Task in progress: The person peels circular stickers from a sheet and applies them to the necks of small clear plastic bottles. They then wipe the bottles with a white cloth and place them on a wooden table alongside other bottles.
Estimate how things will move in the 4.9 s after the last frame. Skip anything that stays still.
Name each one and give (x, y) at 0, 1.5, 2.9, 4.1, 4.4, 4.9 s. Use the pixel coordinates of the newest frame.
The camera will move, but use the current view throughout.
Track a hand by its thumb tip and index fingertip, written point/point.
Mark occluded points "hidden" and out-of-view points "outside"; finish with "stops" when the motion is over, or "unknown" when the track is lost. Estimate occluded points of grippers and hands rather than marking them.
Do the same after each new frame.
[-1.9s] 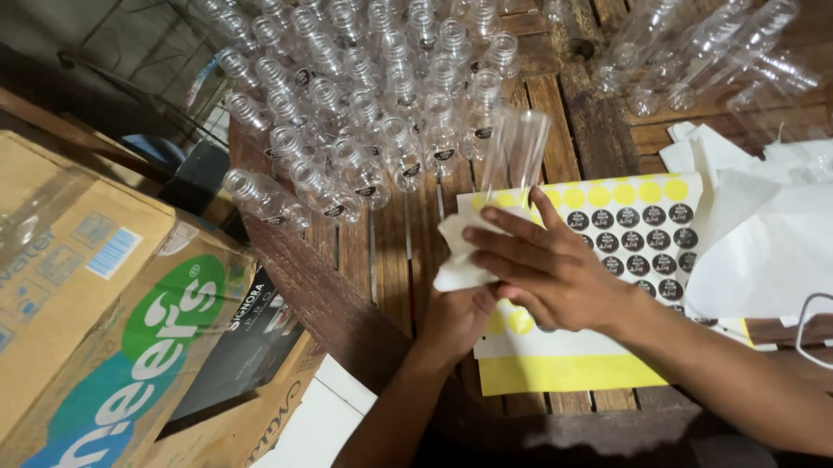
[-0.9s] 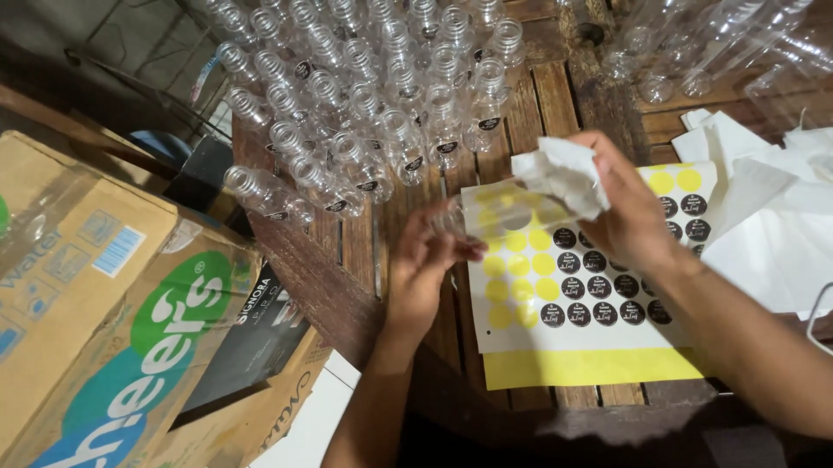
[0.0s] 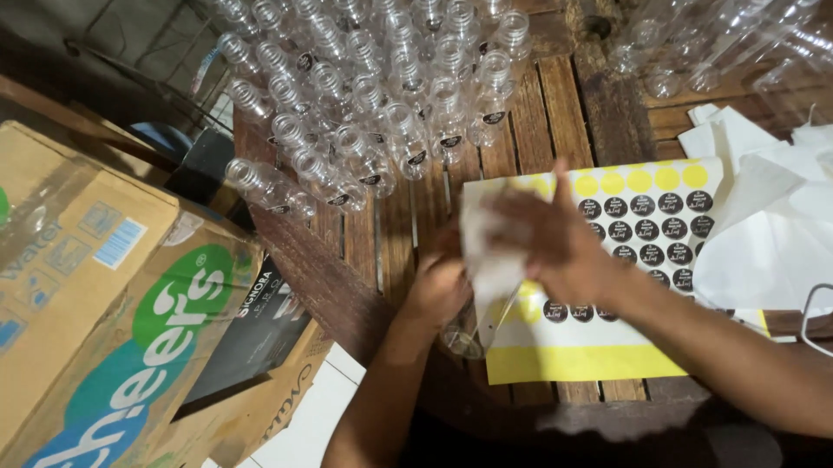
clear plastic bottle with round black sticker: (479, 292) (574, 228) (577, 257) (575, 236) (588, 241) (582, 220)
white wiping cloth: (495, 247) (588, 204) (623, 197) (621, 192) (661, 180) (626, 152)
left hand: (482, 239)/(493, 223) (555, 252)/(584, 224) (554, 280)/(581, 265) (589, 281)/(572, 227) (599, 291)/(584, 239) (589, 269)/(574, 231)
right hand: (526, 258)/(503, 260) (601, 181)/(602, 198) (598, 185)/(598, 165) (620, 183)/(594, 162) (638, 154)/(649, 149) (627, 135)/(615, 111)

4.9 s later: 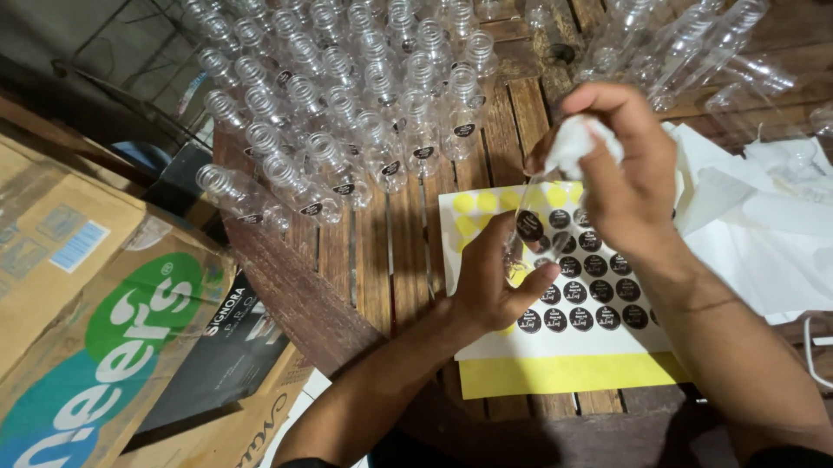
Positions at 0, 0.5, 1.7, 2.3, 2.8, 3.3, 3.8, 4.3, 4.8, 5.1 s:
clear plastic bottle with round black sticker: (544, 216) (466, 153) (469, 141) (455, 144) (460, 146) (500, 184) (534, 208) (528, 205) (521, 180) (479, 162)
white wiping cloth: (579, 146) (431, 203) (487, 189) (477, 186) (508, 154) (501, 163) (538, 199) (531, 192) (518, 158) (487, 162)
left hand: (554, 266)/(540, 230) (464, 216)/(487, 217) (434, 174)/(485, 153) (425, 171)/(481, 144) (426, 173)/(474, 161) (470, 192)/(512, 209) (500, 214)/(531, 229) (526, 231)/(531, 225) (487, 209)/(522, 204) (484, 211)/(494, 161)
right hand: (579, 129)/(567, 106) (449, 238)/(428, 209) (520, 180)/(514, 166) (519, 188)/(521, 189) (551, 139)/(551, 139) (497, 212)/(494, 201) (540, 165)/(527, 171) (530, 202)/(513, 197) (502, 215)/(477, 197) (520, 161)/(543, 148)

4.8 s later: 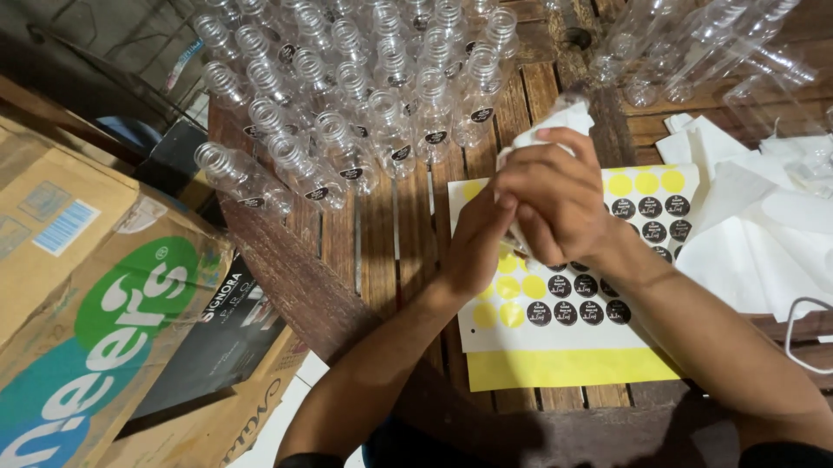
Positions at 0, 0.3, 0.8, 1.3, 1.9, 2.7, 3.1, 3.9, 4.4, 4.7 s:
clear plastic bottle with round black sticker: (544, 169) (502, 148) (488, 145) (555, 134) (602, 111) (580, 121) (575, 135) (521, 181) (507, 189) (534, 169)
white wiping cloth: (544, 146) (510, 148) (495, 158) (536, 160) (570, 137) (554, 140) (548, 150) (531, 188) (515, 189) (552, 170)
left hand: (506, 199)/(540, 194) (508, 201)/(516, 148) (514, 206)/(518, 162) (540, 223)/(480, 143) (494, 182)/(486, 191) (510, 207)/(509, 165) (526, 200)/(504, 166) (540, 223)/(501, 161) (490, 199)/(476, 162) (490, 203)/(477, 170)
right hand: (524, 205)/(497, 185) (549, 148)/(573, 135) (514, 212)/(501, 141) (524, 202)/(539, 111) (593, 161)/(575, 95) (542, 182)/(567, 80) (527, 193)/(537, 124) (495, 214)/(502, 168) (510, 187)/(515, 167) (555, 176)/(550, 146)

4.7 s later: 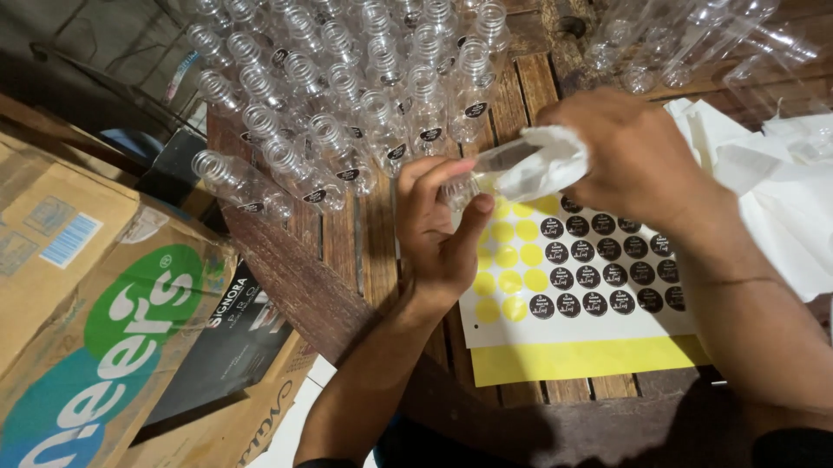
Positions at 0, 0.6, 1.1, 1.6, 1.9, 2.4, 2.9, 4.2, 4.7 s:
clear plastic bottle with round black sticker: (527, 162) (570, 136) (587, 138) (569, 148) (565, 126) (590, 147) (574, 146) (558, 142) (561, 172)
white wiping cloth: (547, 162) (652, 94) (683, 90) (591, 109) (554, 137) (670, 74) (660, 91) (586, 120) (534, 172)
left hand: (482, 198)/(469, 166) (484, 191)/(469, 167) (515, 196)/(499, 194) (538, 210)/(507, 205) (527, 204)/(499, 199) (539, 205)/(519, 199) (532, 213)/(498, 198) (499, 193)/(507, 226) (511, 196)/(513, 163)
right hand: (550, 168)/(543, 138) (620, 152)/(604, 59) (657, 68)/(647, 57) (561, 110)/(570, 106) (495, 155)/(532, 123) (620, 101)/(640, 97) (641, 73)/(627, 87) (583, 114)/(567, 98) (533, 182)/(546, 184)

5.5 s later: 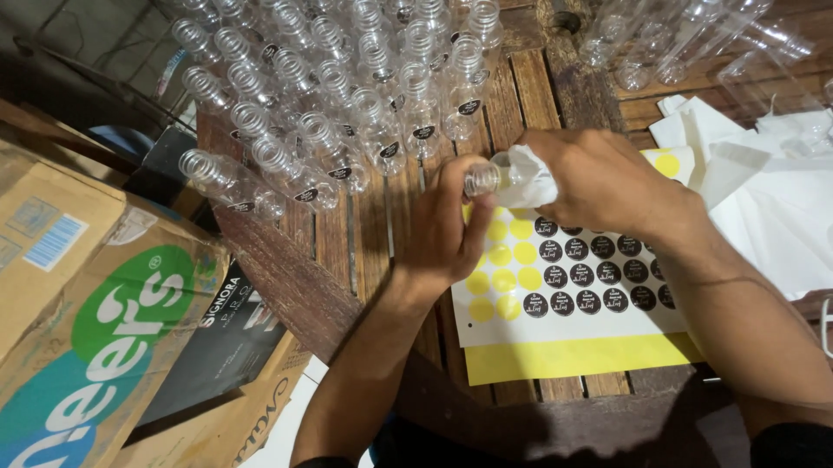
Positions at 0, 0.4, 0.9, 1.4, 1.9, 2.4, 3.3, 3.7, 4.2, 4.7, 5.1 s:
clear plastic bottle with round black sticker: (521, 178) (505, 191) (514, 189) (517, 176) (531, 154) (535, 134) (547, 107) (538, 134) (542, 167) (547, 162) (537, 176)
white wiping cloth: (530, 179) (520, 190) (531, 185) (534, 173) (550, 148) (585, 94) (701, 66) (594, 108) (523, 178) (539, 161) (522, 183)
left hand: (493, 202)/(484, 164) (528, 220)/(493, 159) (528, 214)/(494, 159) (525, 210)/(486, 153) (472, 193)/(469, 153) (476, 199)/(464, 162) (489, 192)/(466, 163) (484, 191)/(467, 158) (500, 198)/(495, 177) (490, 193)/(485, 169) (499, 202)/(497, 177)
right hand: (532, 202)/(522, 171) (539, 197)/(514, 182) (543, 217)/(532, 182) (550, 192)/(547, 166) (562, 138)/(550, 114) (548, 100)/(581, 44) (713, 36)/(743, 8) (618, 132)/(587, 69) (521, 190)/(518, 144) (582, 151)/(553, 135) (554, 169)/(525, 165)

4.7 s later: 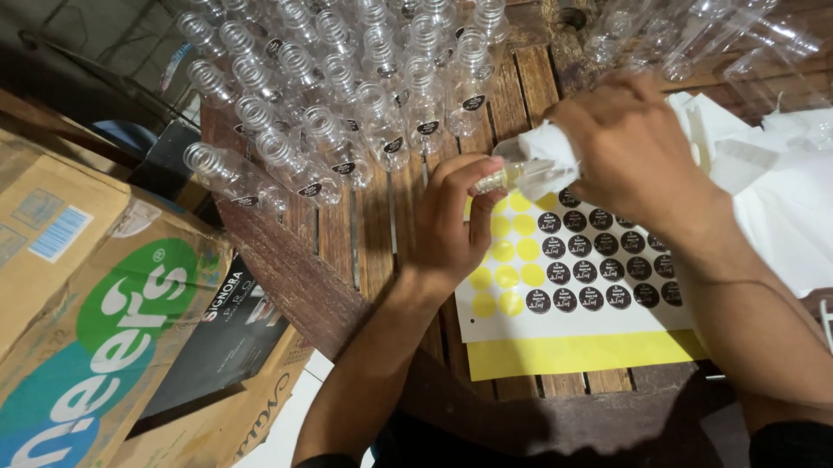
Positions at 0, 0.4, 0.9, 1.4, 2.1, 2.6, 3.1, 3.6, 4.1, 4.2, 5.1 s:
clear plastic bottle with round black sticker: (553, 156) (543, 170) (547, 148) (544, 142) (543, 137) (546, 116) (528, 136) (490, 177) (510, 245) (506, 245) (491, 200)
white wiping cloth: (544, 156) (527, 178) (582, 144) (590, 130) (592, 126) (698, 70) (628, 118) (507, 190) (555, 176) (535, 181) (608, 121)
left hand: (496, 187)/(491, 163) (504, 196)/(503, 171) (492, 187)/(476, 153) (482, 185)/(472, 148) (471, 184)/(470, 188) (452, 179)/(452, 159) (457, 172)/(432, 124) (470, 177)/(489, 200) (501, 159)/(524, 200) (496, 161)/(515, 203) (465, 149)/(504, 166)
right hand: (588, 146)/(559, 129) (560, 164)/(531, 159) (599, 168)/(597, 132) (614, 131)/(584, 105) (587, 121)/(587, 101) (646, 108)/(678, 37) (590, 142)/(575, 92) (517, 207)/(486, 111) (514, 166)/(481, 165) (496, 176)/(505, 172) (580, 92)/(583, 47)

